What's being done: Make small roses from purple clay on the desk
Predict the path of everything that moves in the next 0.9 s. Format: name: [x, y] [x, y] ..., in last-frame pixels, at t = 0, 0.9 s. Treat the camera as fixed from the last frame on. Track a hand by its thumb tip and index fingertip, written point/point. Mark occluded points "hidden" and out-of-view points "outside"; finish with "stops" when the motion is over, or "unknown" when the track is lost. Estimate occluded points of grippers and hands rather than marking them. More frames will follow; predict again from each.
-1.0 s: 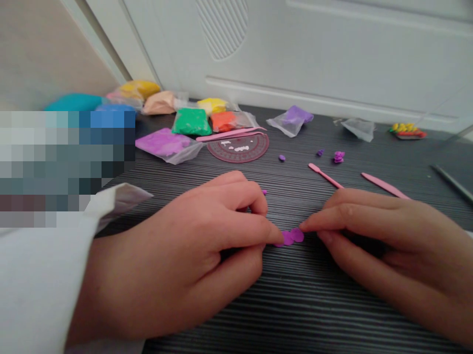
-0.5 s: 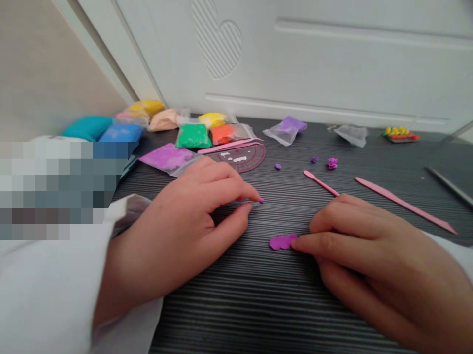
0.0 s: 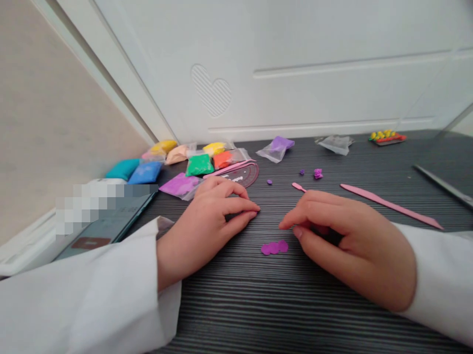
small piece of purple clay: [258, 211] [275, 243]
left hand: [254, 215]/[260, 215] [269, 244]/[280, 258]
right hand: [301, 230]/[281, 233] [290, 243]/[273, 243]

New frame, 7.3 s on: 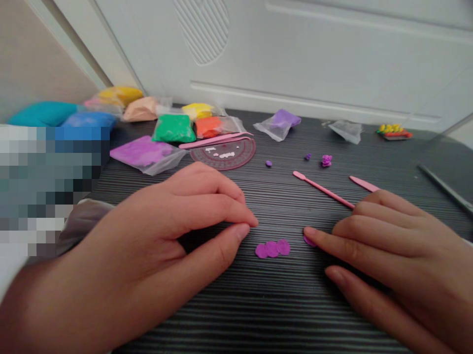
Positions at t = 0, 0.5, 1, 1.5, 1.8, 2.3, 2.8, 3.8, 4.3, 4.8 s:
small piece of purple clay: [309, 240] [311, 236] [311, 238] [314, 244] [315, 245] [317, 243] [312, 244] [297, 237] [302, 246] [297, 249]
left hand: [236, 229]/[259, 234] [233, 231]/[256, 238] [246, 228]/[262, 234] [247, 228]/[260, 236] [244, 226]/[258, 234] [246, 226]/[259, 236] [247, 227]/[258, 235] [247, 228]/[260, 236] [248, 231]/[260, 236] [250, 258]/[280, 256]
right hand: [334, 265]/[308, 248] [333, 269]/[305, 247] [326, 230]/[306, 234] [327, 232]/[306, 249] [326, 231]/[311, 249] [329, 229]/[319, 248] [323, 231]/[317, 248] [309, 230]/[294, 240] [312, 238]/[304, 244] [306, 240]/[305, 249]

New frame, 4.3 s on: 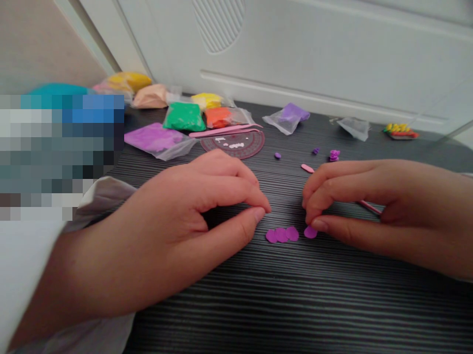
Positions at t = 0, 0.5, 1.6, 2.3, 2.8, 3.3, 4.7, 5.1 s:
strip of overlapping purple clay petals: [282, 235] [283, 236] [293, 234] [292, 233] [293, 233] [291, 234] [289, 237] [288, 238]
small piece of purple clay: [310, 232] [305, 236] [303, 234] [299, 233] [302, 234] [300, 234] hidden hidden
left hand: [261, 214]/[271, 221] [261, 240]/[290, 240] [263, 256]/[288, 254] [266, 256]/[294, 253] [265, 254]/[286, 256] [268, 248]/[285, 257] [253, 241]/[269, 251] [255, 245]/[278, 243]
right hand: [321, 225]/[313, 231] [315, 227]/[312, 236] [311, 222]/[308, 236] [320, 235]/[309, 246] [327, 232]/[305, 234] [328, 253]/[309, 256] [324, 237]/[304, 239] [324, 236]/[315, 241]

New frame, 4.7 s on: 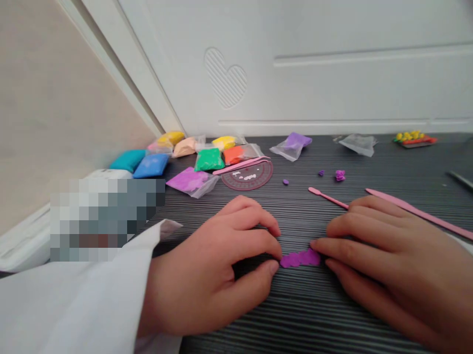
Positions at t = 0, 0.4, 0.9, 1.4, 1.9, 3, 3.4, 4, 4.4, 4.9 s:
left hand: [269, 263]/[284, 272] [271, 266]/[292, 264] [271, 262]/[286, 261] [267, 269]/[296, 282] [272, 273]/[292, 283] [260, 272]/[294, 292] [261, 271]/[294, 287] [266, 283]/[290, 296] [267, 274]/[295, 282] [267, 274]/[295, 282]
right hand: [334, 258]/[317, 260] [334, 257]/[327, 262] [334, 256]/[324, 258] [334, 276]/[316, 286] [331, 288]/[306, 292] [328, 290]/[302, 288] [324, 292]/[301, 295] [319, 293]/[307, 306] [319, 291]/[300, 291] [325, 290]/[299, 284]

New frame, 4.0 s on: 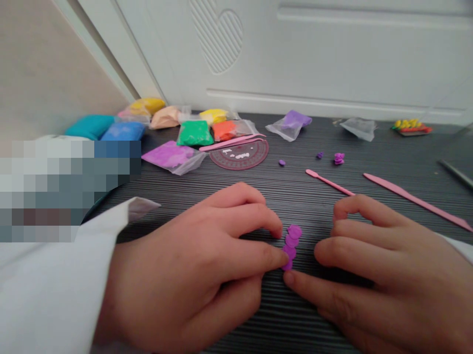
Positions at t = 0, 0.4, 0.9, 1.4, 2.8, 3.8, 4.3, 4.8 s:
strip of overlapping purple clay petals: [291, 247] [292, 245] [291, 244] [290, 245] [288, 241] [285, 236] stops
left hand: [258, 268]/[282, 281] [259, 259]/[289, 267] [259, 259]/[289, 267] [258, 262]/[285, 270] [262, 254]/[296, 236] [261, 246]/[284, 247] [260, 249]/[284, 249] [259, 251]/[290, 241]
right hand: [314, 277]/[299, 289] [315, 276]/[293, 275] [321, 274]/[292, 269] [323, 272]/[311, 287] [327, 266]/[304, 273] [322, 269]/[296, 268] [317, 261]/[288, 255] [315, 265]/[289, 255]

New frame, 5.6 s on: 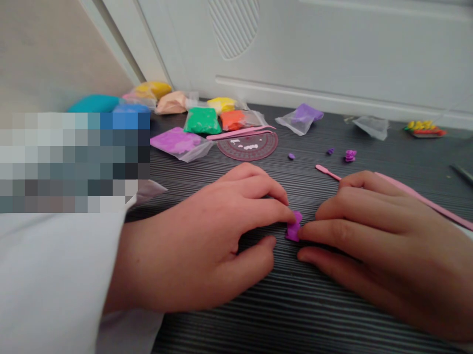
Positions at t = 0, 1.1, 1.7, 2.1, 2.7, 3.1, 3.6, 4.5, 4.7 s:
right hand: [313, 250]/[303, 240] [305, 245]/[305, 249] [309, 248]/[300, 247] [310, 245]/[301, 247] [312, 250]/[301, 246] [312, 244]/[313, 247] [307, 245]/[305, 246] [308, 245]/[299, 244] [312, 239]/[304, 241]

